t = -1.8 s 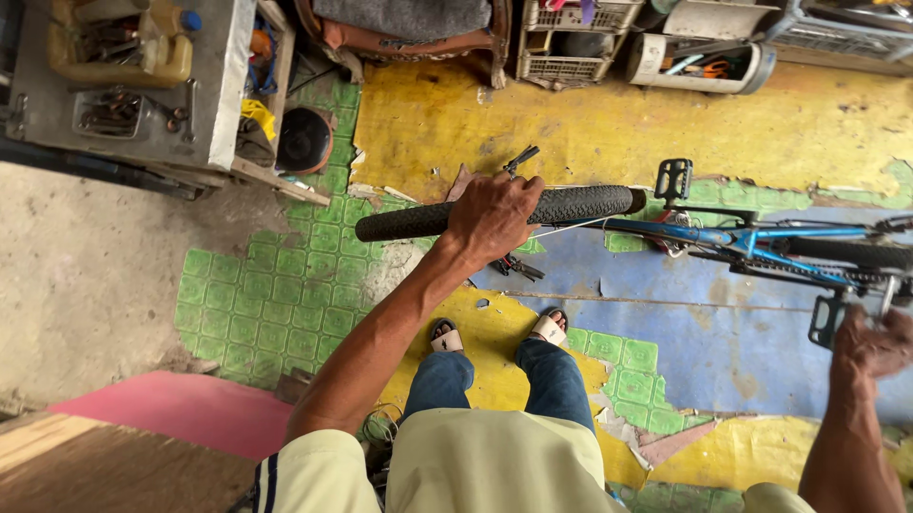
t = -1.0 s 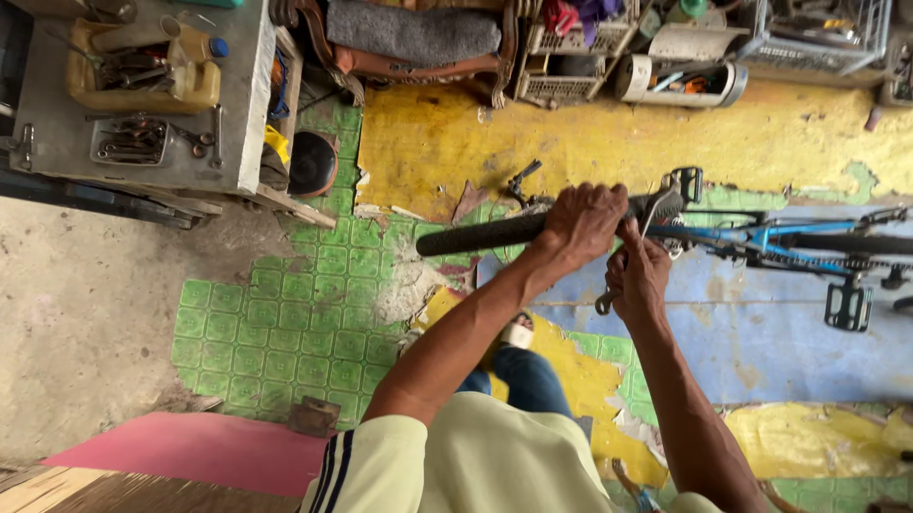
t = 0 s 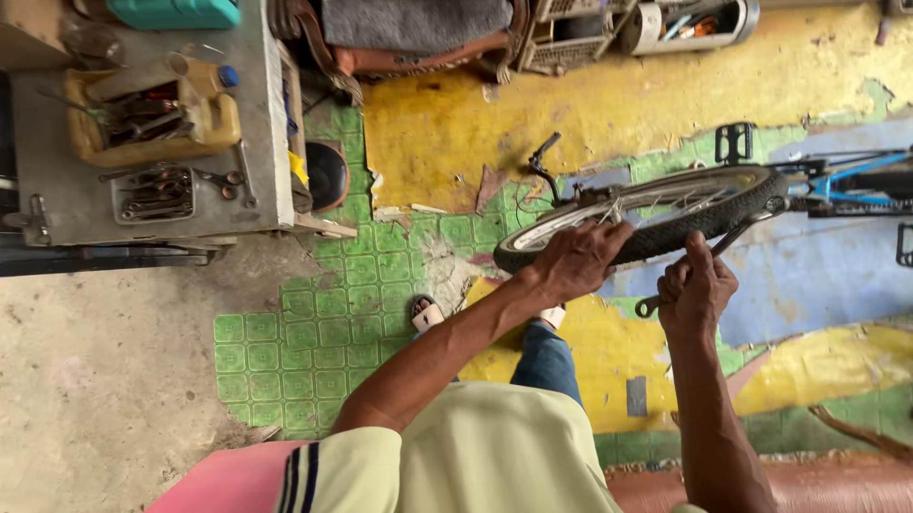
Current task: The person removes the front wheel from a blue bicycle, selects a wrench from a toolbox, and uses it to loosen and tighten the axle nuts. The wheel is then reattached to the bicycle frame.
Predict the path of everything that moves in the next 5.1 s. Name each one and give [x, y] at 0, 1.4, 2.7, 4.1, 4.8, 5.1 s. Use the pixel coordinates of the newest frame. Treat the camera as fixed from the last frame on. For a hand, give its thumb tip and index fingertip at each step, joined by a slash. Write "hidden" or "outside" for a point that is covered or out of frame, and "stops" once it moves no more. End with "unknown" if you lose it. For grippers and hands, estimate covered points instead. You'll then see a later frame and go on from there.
blue bicycle: [778, 185] [677, 192] [750, 129] [701, 166] [637, 186] [530, 231]
metal ring wrench: [710, 254] [698, 260] [687, 276] [630, 153] [499, 145] [345, 170]
left hand: [606, 261]/[626, 230] [553, 272]/[555, 228] [546, 291]/[571, 226] [548, 274]/[550, 253] [491, 251]/[490, 235] [338, 208]/[341, 184]
right hand: [696, 237]/[693, 266] [710, 236]/[700, 261] [702, 261]/[674, 264] [606, 153]/[612, 144] [486, 163]/[489, 151] [346, 189]/[346, 165]

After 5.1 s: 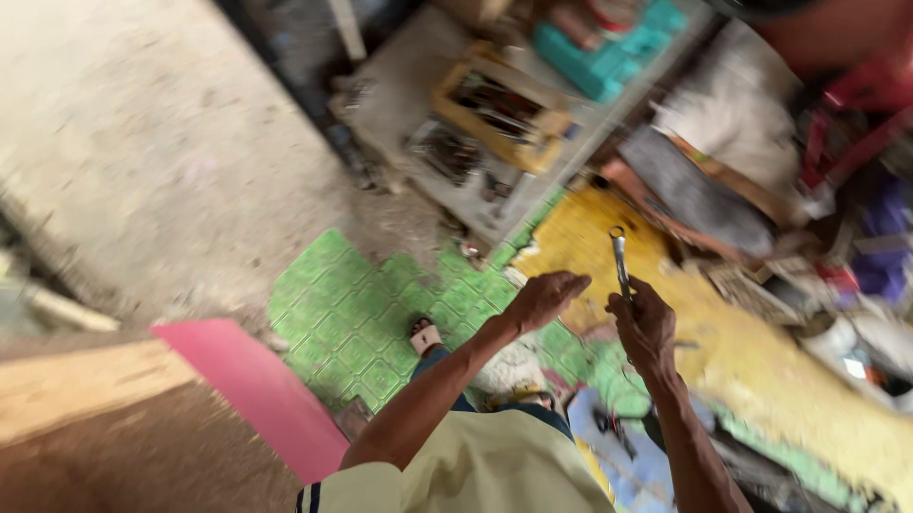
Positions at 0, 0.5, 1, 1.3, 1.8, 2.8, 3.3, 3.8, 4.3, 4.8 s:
metal ring wrench: [623, 282] [344, 179] [233, 213] [194, 205] [124, 222] [53, 269] [119, 294] [140, 305] [133, 299] [130, 311]
left hand: [579, 293]/[596, 279] [347, 175]/[363, 175] [224, 205]/[237, 204] [190, 193]/[205, 199] [121, 210]/[137, 214] [40, 258]/[59, 258] [106, 288]/[118, 287] [129, 299]/[139, 297] [122, 291]/[133, 290] [118, 305]/[130, 305]
right hand: [613, 296]/[623, 278] [348, 192]/[347, 151] [286, 194]/[283, 178] [265, 185]/[261, 175] [154, 188]/[152, 186] [48, 257]/[51, 253] [103, 315]/[92, 314] [132, 356]/[112, 349] [119, 350]/[128, 348] [121, 357]/[109, 358]

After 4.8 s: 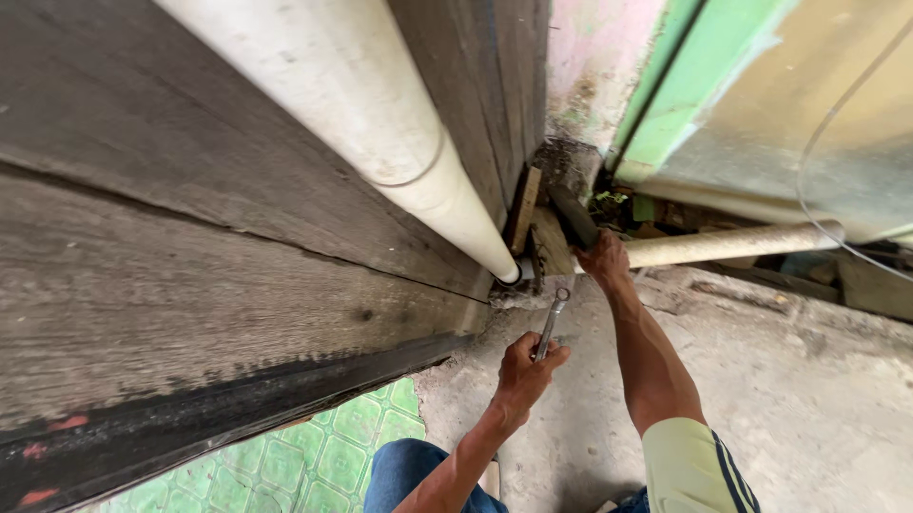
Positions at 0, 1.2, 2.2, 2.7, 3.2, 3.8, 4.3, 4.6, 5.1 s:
metal ring wrench: [542, 346] outside outside outside outside outside outside outside outside
dark wooden block: [575, 218] outside outside outside outside outside outside outside outside
left hand: [566, 350]/[553, 355] [289, 500]/outside outside outside outside outside outside outside outside
right hand: [563, 245]/[592, 230] outside/[520, 511] outside outside outside outside outside outside outside

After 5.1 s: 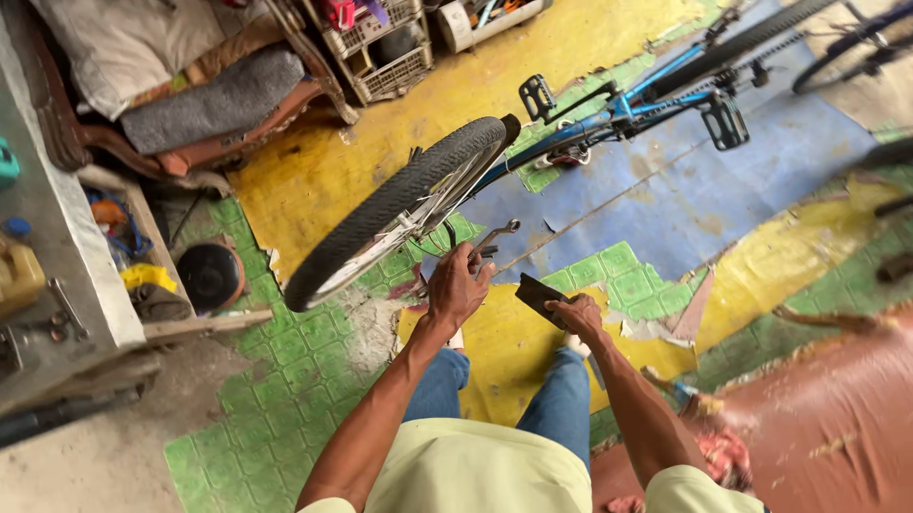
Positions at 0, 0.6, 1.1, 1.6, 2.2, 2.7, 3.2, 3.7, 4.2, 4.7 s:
blue bicycle: [571, 135] [571, 135] [571, 135] [571, 135] [534, 177] [521, 166] [519, 155] [496, 176] [491, 156] [490, 156]
metal ring wrench: [474, 254] [489, 248] [496, 257] [417, 250] [363, 248] [381, 232] [367, 261] [345, 259] [331, 195] [335, 195]
dark wooden block: [546, 301] [573, 250] [437, 284] stops
left hand: [492, 267]/[474, 264] [510, 251]/[494, 254] [516, 259]/[499, 265] [458, 226]/[423, 239] [391, 226]/[339, 220] [406, 208]/[362, 197] [396, 220]/[309, 225] [381, 215]/[306, 223] [364, 155]/[287, 160] [369, 154]/[285, 157]
right hand: [545, 302]/[561, 319] [561, 257]/[574, 256] [569, 246]/[581, 241] [529, 130]/[523, 91] [459, 171]/[452, 132] [470, 161]/[460, 129] [462, 183]/[437, 127] [428, 176]/[433, 144] [413, 130]/[424, 92] [414, 133]/[421, 96]

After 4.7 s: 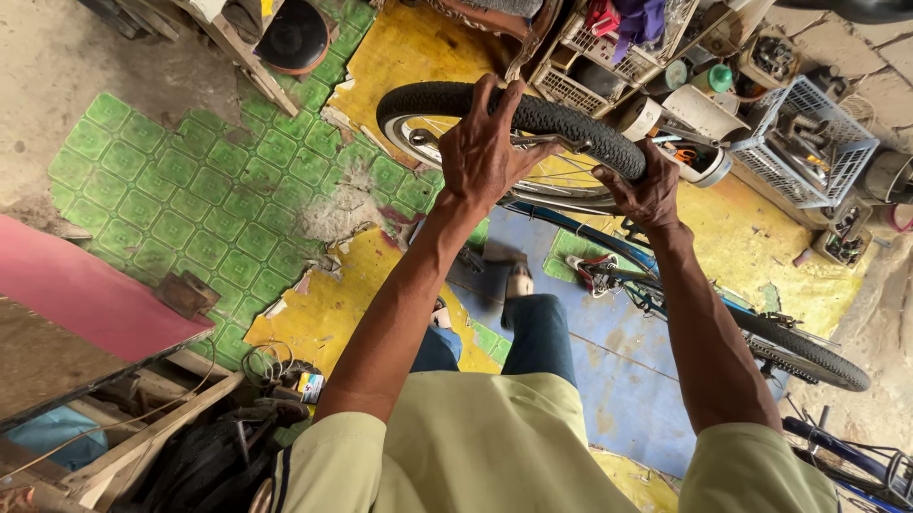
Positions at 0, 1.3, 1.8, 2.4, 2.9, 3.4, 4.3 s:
blue bicycle: [616, 247] [629, 249] [629, 243] [633, 234] [632, 232] [628, 236] [627, 238]
metal ring wrench: [506, 140] [521, 116] [528, 106] [534, 97] [540, 92] [537, 99] [536, 104]
left hand: [559, 148]/[516, 78] [579, 126]/[538, 40] [591, 112]/[550, 22] [594, 111]/[551, 27] [601, 103]/[559, 22] [598, 110]/[554, 21] [597, 111]/[559, 30]
right hand: [593, 171]/[623, 155] [605, 159]/[635, 131] [613, 149]/[643, 133] [620, 138]/[651, 126] [624, 133]/[652, 126] [619, 140]/[648, 130] [620, 145]/[648, 136]

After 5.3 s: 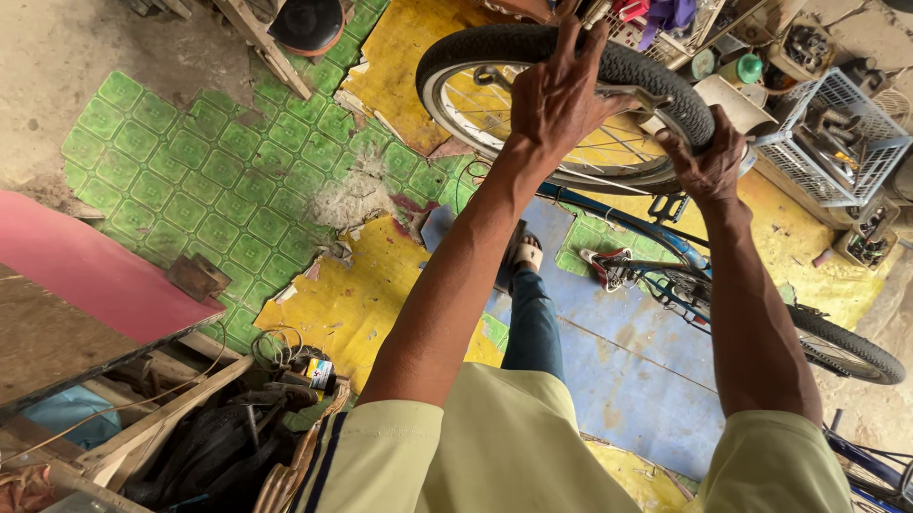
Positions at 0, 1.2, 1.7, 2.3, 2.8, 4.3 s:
blue bicycle: [656, 235] [672, 215] [675, 214] [675, 220] [685, 210] [693, 202]
metal ring wrench: [573, 87] [573, 79] [556, 68] [539, 63] [563, 29] [573, 42]
left hand: [646, 99]/outside [625, 86]/outside [605, 80]/[565, 23] [608, 78]/[573, 17] [641, 35]/outside [585, 44]/[568, 29]
right hand: [658, 135]/[687, 126] [657, 146]/[700, 94] [660, 142]/[682, 124] [652, 152]/[668, 139] [665, 120]/[691, 111] [682, 152]/[721, 103]

